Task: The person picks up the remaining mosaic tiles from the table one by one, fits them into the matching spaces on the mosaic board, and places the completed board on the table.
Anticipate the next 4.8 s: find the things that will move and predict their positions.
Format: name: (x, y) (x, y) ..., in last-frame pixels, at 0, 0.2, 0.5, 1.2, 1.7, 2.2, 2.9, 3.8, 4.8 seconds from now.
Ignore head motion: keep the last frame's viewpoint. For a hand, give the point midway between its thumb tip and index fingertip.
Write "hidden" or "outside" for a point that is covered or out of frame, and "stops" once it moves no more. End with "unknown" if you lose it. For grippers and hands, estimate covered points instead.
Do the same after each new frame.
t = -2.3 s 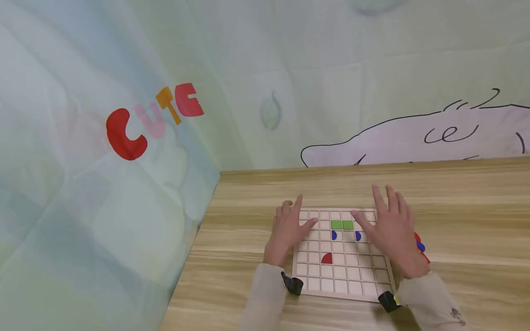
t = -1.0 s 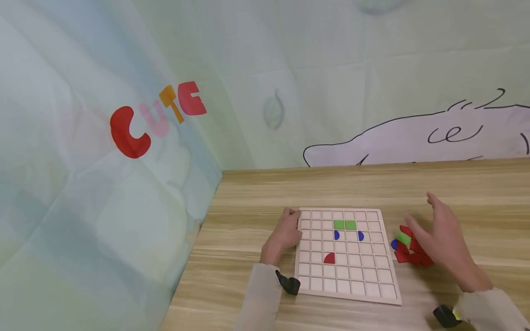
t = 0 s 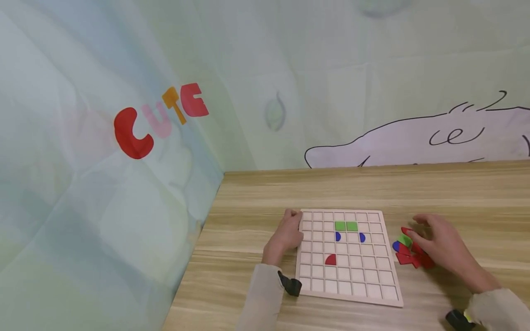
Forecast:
red quarter-circle tile: (407, 231) (407, 231) (406, 230) (408, 231) (407, 229) (402, 226) (390, 225) (370, 240) (356, 247)
right hand: (397, 225) (395, 228) (397, 232) (397, 233) (396, 232) (392, 229) (380, 229) (360, 244) (346, 250)

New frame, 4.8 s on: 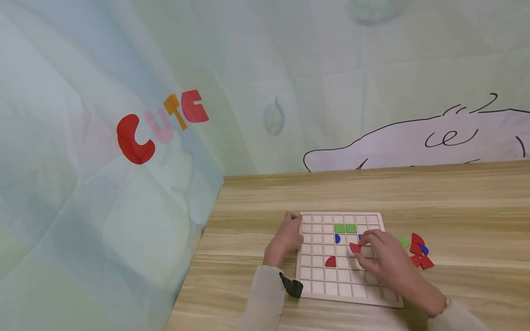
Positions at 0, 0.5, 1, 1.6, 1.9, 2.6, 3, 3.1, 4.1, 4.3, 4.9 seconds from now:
red quarter-circle tile: (355, 248) (350, 250) (343, 257) (338, 266) (334, 268) (332, 271) stops
right hand: (346, 251) (341, 254) (334, 260) (327, 268) (324, 270) stops

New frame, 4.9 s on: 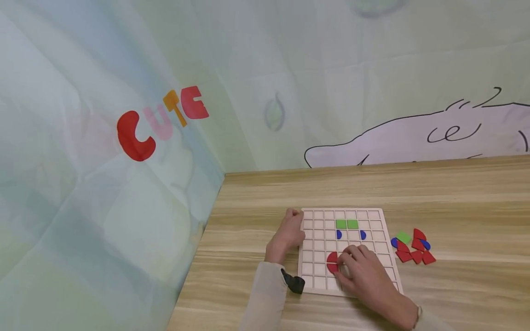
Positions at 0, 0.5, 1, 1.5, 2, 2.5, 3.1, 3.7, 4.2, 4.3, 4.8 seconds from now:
right hand: (326, 267) (326, 267) (337, 262) (365, 251) (401, 238) (415, 237) (408, 235) (404, 235) stops

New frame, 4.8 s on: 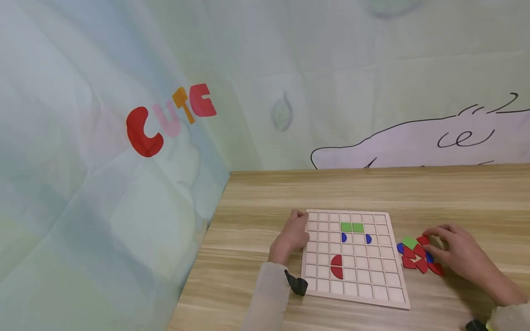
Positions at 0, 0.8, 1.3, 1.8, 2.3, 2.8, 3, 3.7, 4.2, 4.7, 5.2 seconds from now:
red quarter-circle tile: (423, 240) (426, 238) (420, 233) (410, 235) (399, 239) (382, 250) (378, 252) (366, 261) (358, 267) (353, 271) (348, 272)
right hand: (410, 242) (411, 238) (406, 234) (398, 236) (386, 240) (370, 249) (366, 253) (354, 262) (346, 268) (340, 271) (339, 271)

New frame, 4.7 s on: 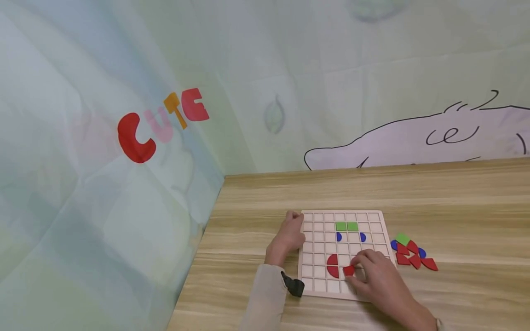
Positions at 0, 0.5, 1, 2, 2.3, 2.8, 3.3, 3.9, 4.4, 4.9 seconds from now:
right hand: (336, 270) (335, 271) (335, 271) (361, 258) (379, 256) (393, 258) (401, 259) stops

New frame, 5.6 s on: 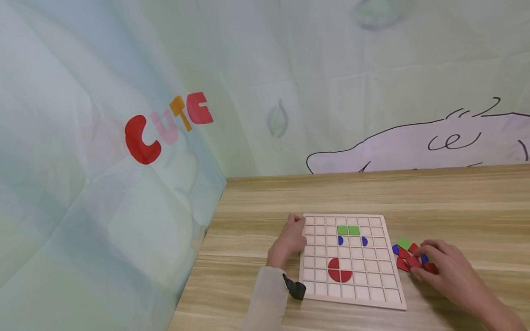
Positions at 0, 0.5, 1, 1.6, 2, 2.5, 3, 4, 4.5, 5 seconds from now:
red quarter-circle tile: (413, 262) (403, 254) (391, 249) (377, 249) (367, 252) (361, 256) (354, 261) (346, 262) stops
right hand: (399, 264) (390, 256) (377, 251) (365, 250) (355, 253) (349, 257) (341, 262) (334, 262) stops

